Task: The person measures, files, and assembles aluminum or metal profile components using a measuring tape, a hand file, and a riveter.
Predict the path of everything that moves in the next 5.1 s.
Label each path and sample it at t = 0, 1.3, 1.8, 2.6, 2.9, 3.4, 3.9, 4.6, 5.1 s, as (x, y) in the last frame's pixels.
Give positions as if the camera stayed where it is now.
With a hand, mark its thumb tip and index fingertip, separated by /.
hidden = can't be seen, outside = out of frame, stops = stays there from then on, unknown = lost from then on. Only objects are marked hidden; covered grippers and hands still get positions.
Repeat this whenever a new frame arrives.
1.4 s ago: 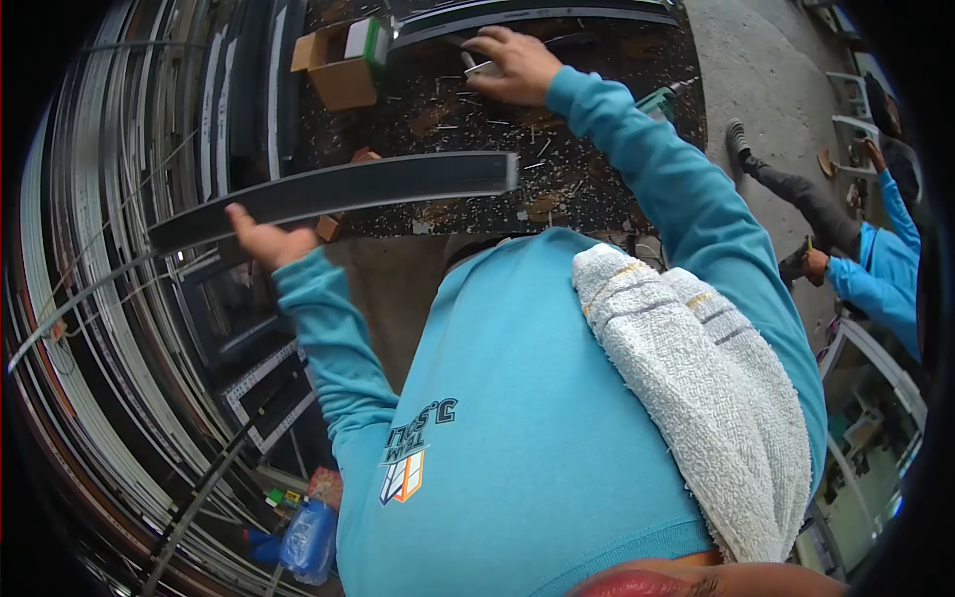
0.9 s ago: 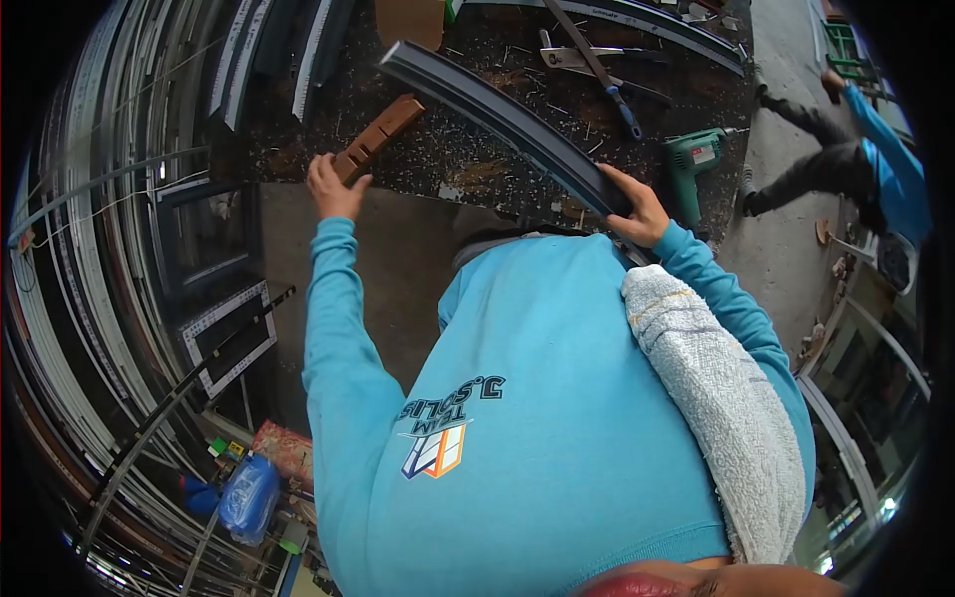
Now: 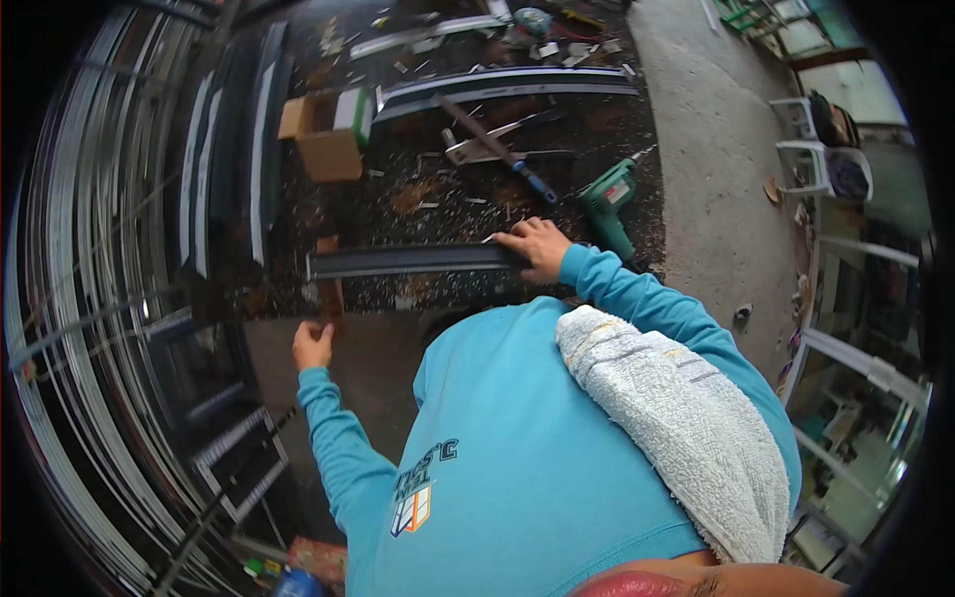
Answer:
dark gray aluminum profile: (425, 260) (452, 265) (452, 265) (452, 265) (452, 265) (392, 257) (329, 269) stops
green electric drill: (609, 199) (621, 185) (620, 188) (628, 219) (398, 287) (314, 312) (303, 301) (290, 293) (289, 293)
small aluminum angle bracket: hidden (540, 49) (492, 54) (300, 271) (293, 271) (300, 285) (306, 299) (319, 270) (320, 268)
left hand: (326, 328)/(315, 332) (535, 50)/(532, 44) (505, 64)/(496, 61) (316, 253)/(305, 256) (310, 257)/(295, 258) (322, 280)/(320, 252) (301, 285)/(313, 279) (320, 266)/(321, 261) (321, 269)/(321, 262)
right hand: (526, 273)/(495, 234) (595, 229)/(636, 184) (597, 228)/(636, 186) (672, 285)/(658, 206) (464, 329)/(431, 241) (370, 347)/(341, 277) (342, 328)/(332, 270) (319, 321)/(321, 264) (318, 322)/(321, 265)

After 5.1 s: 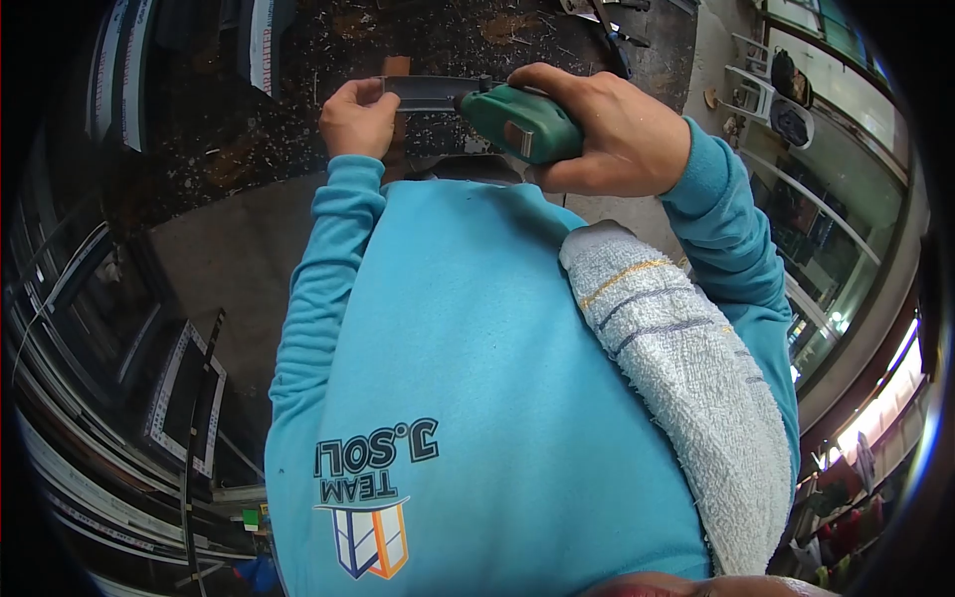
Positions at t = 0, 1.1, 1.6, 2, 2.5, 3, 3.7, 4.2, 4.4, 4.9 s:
green electric drill: (519, 122) (480, 109) (489, 92) (491, 102) (579, 157) (569, 203) (543, 191) (543, 191) (536, 193) (535, 187)
small aluminum angle bracket: (380, 94) (388, 88) (389, 88) (389, 91) (395, 94) (383, 135) (465, 147) stops
left hand: (389, 95)/(377, 87) (391, 92)/(378, 88) (390, 96)/(378, 88) (393, 94)/(380, 90) (403, 111)/(396, 78) (383, 150)/(379, 115) (463, 162)/(457, 138) (464, 159)/(456, 147) (467, 159)/(459, 145) (463, 156)/(460, 131)
right hand: (547, 174)/(523, 87) (526, 155)/(476, 66) (522, 141)/(486, 59) (521, 153)/(495, 70) (611, 216)/(586, 115) (593, 258)/(576, 163) (556, 232)/(548, 162) (557, 234)/(548, 163) (553, 234)/(541, 160) (565, 221)/(529, 151)

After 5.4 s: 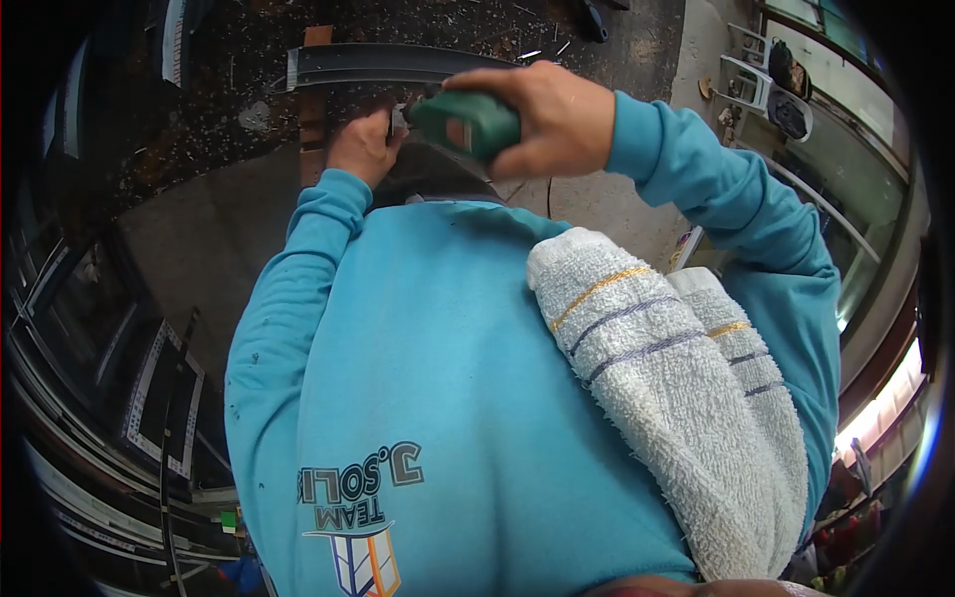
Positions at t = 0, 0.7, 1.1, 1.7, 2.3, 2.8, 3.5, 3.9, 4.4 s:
green electric drill: (466, 122) (604, 186) (688, 180) (715, 171) (715, 107) (734, 88) (660, 42) stops
small aluminum angle bracket: (397, 118) (508, 126) (622, 101) (584, 70) outside outside hidden hidden hidden
blue-handled hand file: (592, 18) (592, 18) (592, 18) (592, 18) (592, 18) (592, 18) outside outside outside
left hand: (399, 132)/(392, 104) (414, 150)/(404, 130) (530, 115)/(511, 76) (594, 87)/(577, 70) outside/(567, 0) outside unknown
right hand: (504, 161)/(458, 85) (631, 248)/(594, 153) (692, 232)/(706, 151) (706, 217)/(735, 151) (703, 156)/(732, 95) (736, 138)/(747, 75) (635, 19)/outside outside (558, 4)/outside

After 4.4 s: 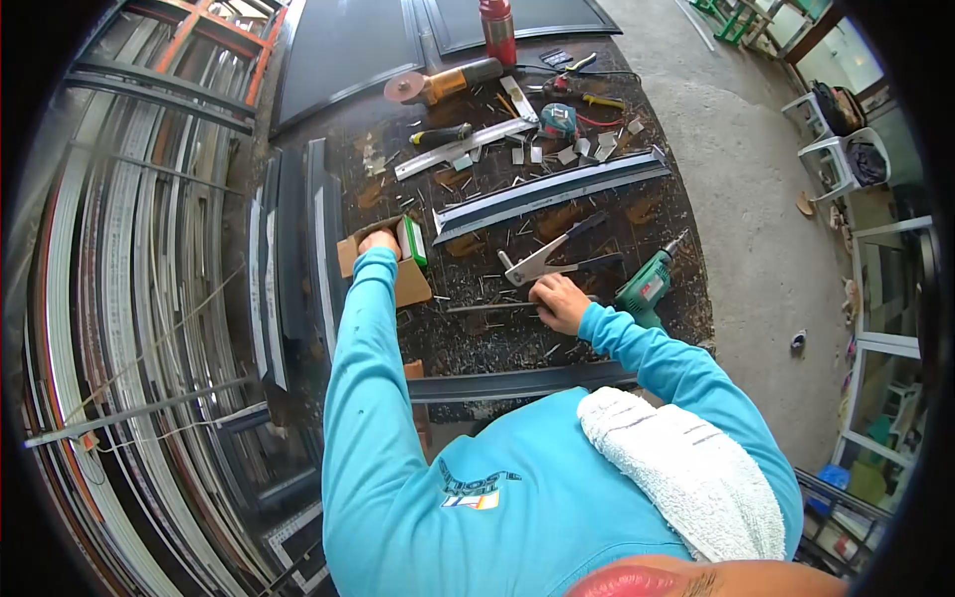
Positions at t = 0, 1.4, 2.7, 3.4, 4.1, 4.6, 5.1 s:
blue-handled hand file: (507, 306) (530, 308) stops
hand riveter: (540, 264) (540, 264) (536, 264) (620, 316) (581, 379) (564, 391) (519, 411)
clear plastic bag of rivets: hidden (395, 238) (464, 290) (465, 282) (461, 288) stops
open cardboard box: (391, 261) (415, 273) (404, 266) stops
small blind rivet: hidden hidden hidden hidden (528, 362) (509, 384) hidden
left hand: (393, 248)/(386, 239) (387, 223)/(389, 222) (474, 294)/(466, 292) (459, 291)/(458, 290) (494, 361)/(514, 348) (495, 389)/(507, 376) (420, 416)/(421, 408)
right hand: (544, 312)/(537, 297) (435, 273)/(435, 231) (549, 279)/(545, 262) (627, 343)/(628, 311) (583, 393)/(565, 378) (561, 415)/(548, 395) (506, 424)/(515, 419)

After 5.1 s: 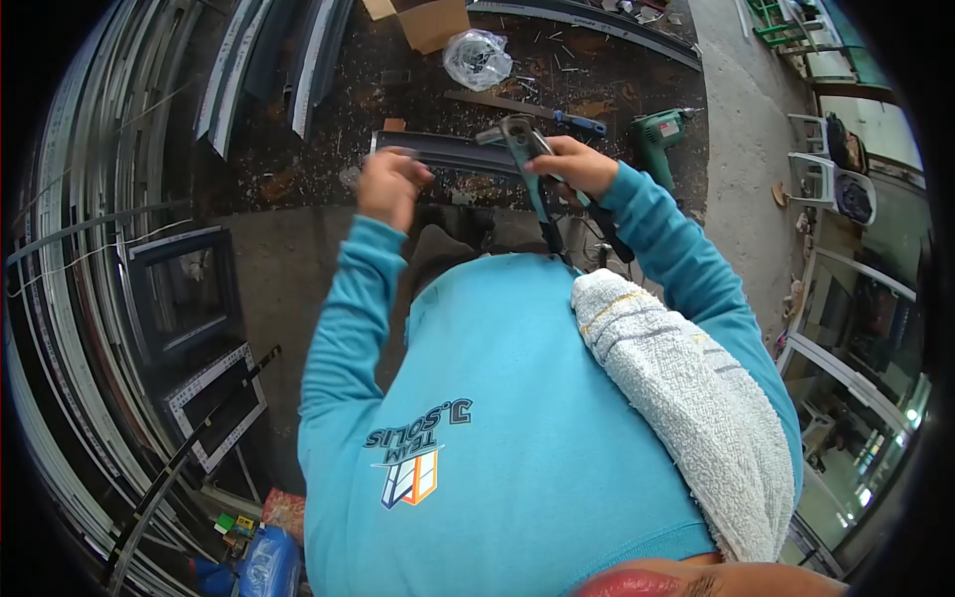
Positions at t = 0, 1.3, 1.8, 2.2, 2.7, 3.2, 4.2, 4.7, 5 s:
dark gray aluminum profile: (480, 158) (480, 158) (480, 158) (480, 158) (480, 158) (480, 158) (497, 180) (507, 193) (481, 187)
green electric drill: (657, 134) (657, 134) (657, 134) (657, 134) (657, 134) (657, 134) (657, 134) (627, 136) (601, 138)
hand riveter: (534, 172) (436, 156) (417, 151) (420, 157) (416, 155) (427, 168) hidden hidden hidden
left hand: (402, 160)/(407, 150) (384, 142)/(379, 133) stops
right hand: (527, 170)/(532, 175) (414, 151)/(427, 140) (402, 154)/(415, 137) (402, 173)/(420, 160) (421, 195)/(435, 179) (436, 223)/(441, 205) unknown

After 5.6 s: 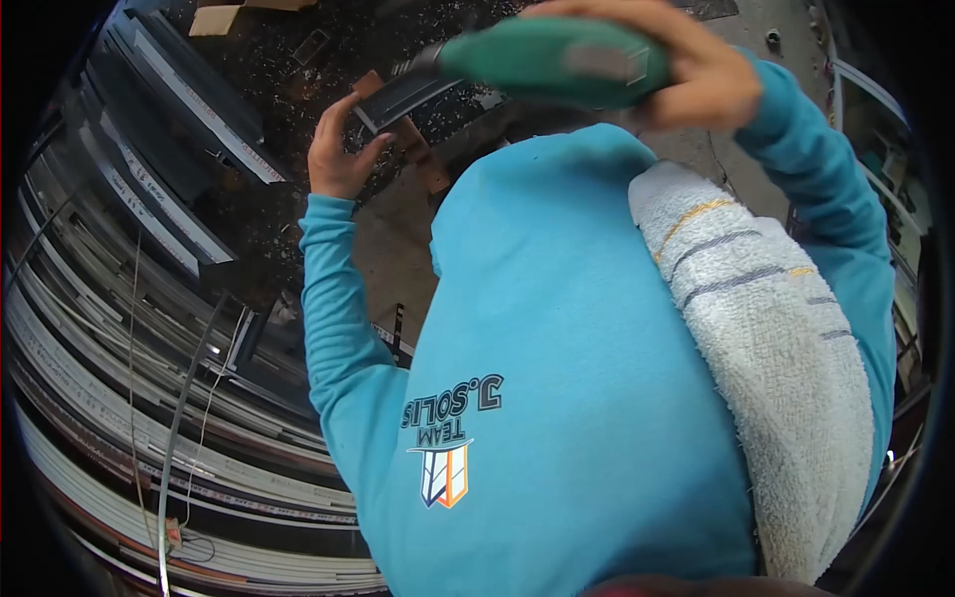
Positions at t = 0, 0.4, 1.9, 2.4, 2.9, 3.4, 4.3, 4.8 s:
dark gray aluminum profile: (418, 90) (464, 53) (443, 80) (521, 48) stops
green electric drill: (549, 63) (464, 122) (431, 116) outside outside stops
hand riveter: hidden hidden hidden hidden outside hidden outside (529, 23)
small blind rivet: hidden hidden hidden hidden hidden hidden outside (447, 56)
left hand: (386, 133)/(357, 95) (384, 132)/(356, 98) (382, 129)/(355, 98) (376, 128)/(339, 91) outside outside outside (431, 62)/(459, 52)
right hand: (651, 120)/(539, 16) (508, 178)/(445, 96) (433, 144)/(380, 84) outside outside unknown

